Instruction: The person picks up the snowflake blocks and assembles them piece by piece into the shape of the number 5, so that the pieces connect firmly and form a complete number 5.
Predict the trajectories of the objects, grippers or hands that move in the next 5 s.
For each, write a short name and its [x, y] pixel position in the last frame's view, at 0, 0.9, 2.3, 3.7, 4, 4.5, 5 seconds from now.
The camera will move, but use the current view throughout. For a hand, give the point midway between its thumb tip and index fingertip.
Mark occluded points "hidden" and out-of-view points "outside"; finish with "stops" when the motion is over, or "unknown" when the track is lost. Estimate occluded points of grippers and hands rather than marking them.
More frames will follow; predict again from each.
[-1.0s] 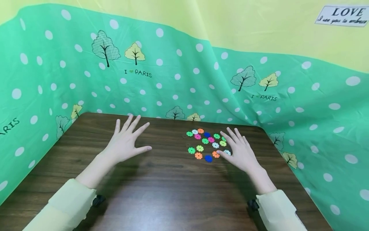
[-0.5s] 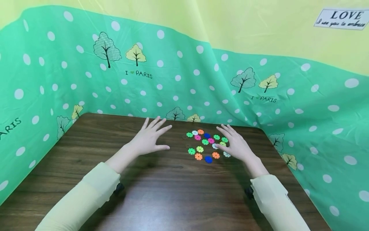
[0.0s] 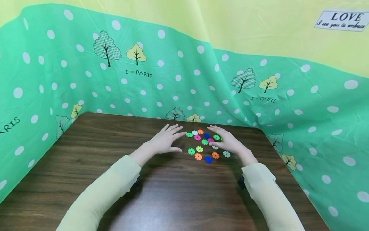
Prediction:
brown snowflake block: hidden [188, 143] [184, 141] [175, 131] [177, 135] [177, 140] [175, 146]
green snowflake block: [205, 142] [205, 142] [206, 140] [191, 136] [189, 138] [185, 140] [181, 147]
left hand: [189, 142] [195, 145] [190, 141] [180, 133] [182, 137] [182, 142] [180, 147]
right hand: [214, 136] [210, 142] [211, 140] [197, 136] [194, 138] [190, 141] [185, 145]

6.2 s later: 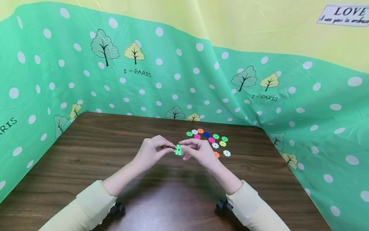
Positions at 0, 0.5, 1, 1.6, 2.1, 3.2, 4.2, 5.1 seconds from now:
brown snowflake block: [174, 149] [167, 145] [162, 145] [161, 145] [161, 144] [164, 140] [169, 140] [169, 142]
green snowflake block: [179, 150] [173, 146] [167, 146] [167, 146] [166, 145] [169, 142] [174, 141] [175, 144]
orange snowflake block: [199, 156] [199, 156] [199, 156] [198, 156] [199, 154] [196, 142] [184, 140] [182, 143]
left hand: [179, 150] [173, 147] [167, 147] [166, 146] [167, 145] [169, 142] [174, 141] [178, 143]
right hand: [186, 147] [198, 149] [204, 154] [203, 157] [205, 155] [202, 142] [191, 141] [188, 143]

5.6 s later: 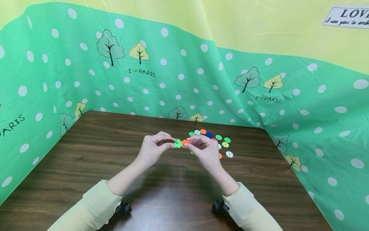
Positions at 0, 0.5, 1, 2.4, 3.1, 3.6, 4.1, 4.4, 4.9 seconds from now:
green snowflake block: [178, 144] [180, 142] [180, 140] hidden hidden hidden hidden hidden [164, 143]
orange snowflake block: [186, 144] [187, 142] [186, 141] [173, 143] [166, 143] [166, 142] [166, 142] [167, 141] [170, 140]
blue snowflake block: [211, 160] [211, 160] [211, 160] [211, 160] [211, 160] [211, 160] [212, 158] [211, 155] [202, 147]
left hand: [182, 143] [183, 142] [182, 141] [177, 143] [169, 143] [169, 142] [170, 141] stops
right hand: [191, 143] [192, 141] [194, 141] [204, 146] [214, 157] [216, 161] [218, 159] [216, 155] [208, 147]

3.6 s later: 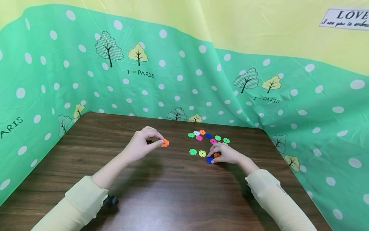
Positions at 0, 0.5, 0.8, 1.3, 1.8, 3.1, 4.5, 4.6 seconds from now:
orange snowflake block: [165, 143] [165, 143] [166, 142] [169, 141] [171, 141] [177, 147] [173, 144] [172, 143]
blue snowflake block: [210, 160] [211, 159] [210, 156] [201, 147] [193, 142] [183, 148] [180, 146] [178, 145]
left hand: [169, 143] [169, 142] [169, 142] [172, 142] [175, 142] [181, 148] stops
right hand: [215, 161] [217, 160] [215, 156] [207, 148] [199, 140] [188, 145] [193, 144] [196, 144]

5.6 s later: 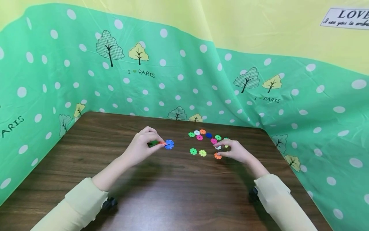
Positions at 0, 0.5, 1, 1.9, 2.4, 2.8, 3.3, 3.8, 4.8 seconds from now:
green snowflake block: [154, 143] [154, 143] [155, 143] [157, 141] [159, 139] [161, 140] [164, 142] [164, 143] [165, 138]
orange snowflake block: [163, 143] [162, 143] [163, 143] [165, 141] [168, 140] [170, 140] [172, 142] stops
blue snowflake block: [170, 144] [169, 144] [170, 145] [172, 143] [174, 141] [177, 142] [179, 144] [179, 146] [179, 143]
orange snowflake block: [218, 156] [218, 156] [219, 155] [213, 143] [205, 138] [196, 140] [189, 143] [186, 145] [186, 143]
left hand: [170, 146] [170, 146] [170, 146] [173, 144] [174, 144] [177, 143] [180, 144] [181, 146] [176, 137]
right hand: [222, 151] [223, 155] [225, 155] [219, 144] [211, 140] [203, 141] [195, 145] stops

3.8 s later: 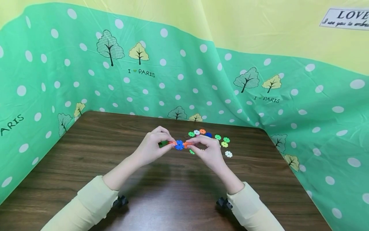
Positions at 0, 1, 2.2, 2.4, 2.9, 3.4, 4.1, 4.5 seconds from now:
brown snowflake block: hidden hidden [167, 121] [167, 119] [177, 122] [181, 117] [174, 121] [170, 119]
green snowflake block: [164, 142] [165, 137] [172, 127] [172, 126] [178, 130] [181, 126] [175, 129] [171, 127]
orange snowflake block: [173, 143] [173, 140] [177, 132] [177, 132] [181, 137] [182, 133] [177, 135] [173, 134]
blue snowflake block: [179, 146] [179, 142] [182, 138] [181, 137] [182, 144] [182, 140] [179, 142] [174, 140]
orange snowflake block: [186, 145] [186, 143] [187, 142] [186, 144] [183, 152] [182, 148] [180, 149] [176, 148]
left hand: [181, 146] [176, 137] [185, 141] [184, 141] [183, 146] [186, 145] [185, 147] [180, 146]
right hand: [193, 146] [193, 145] [192, 145] [192, 145] [191, 143] [191, 141] [197, 144] [214, 147]

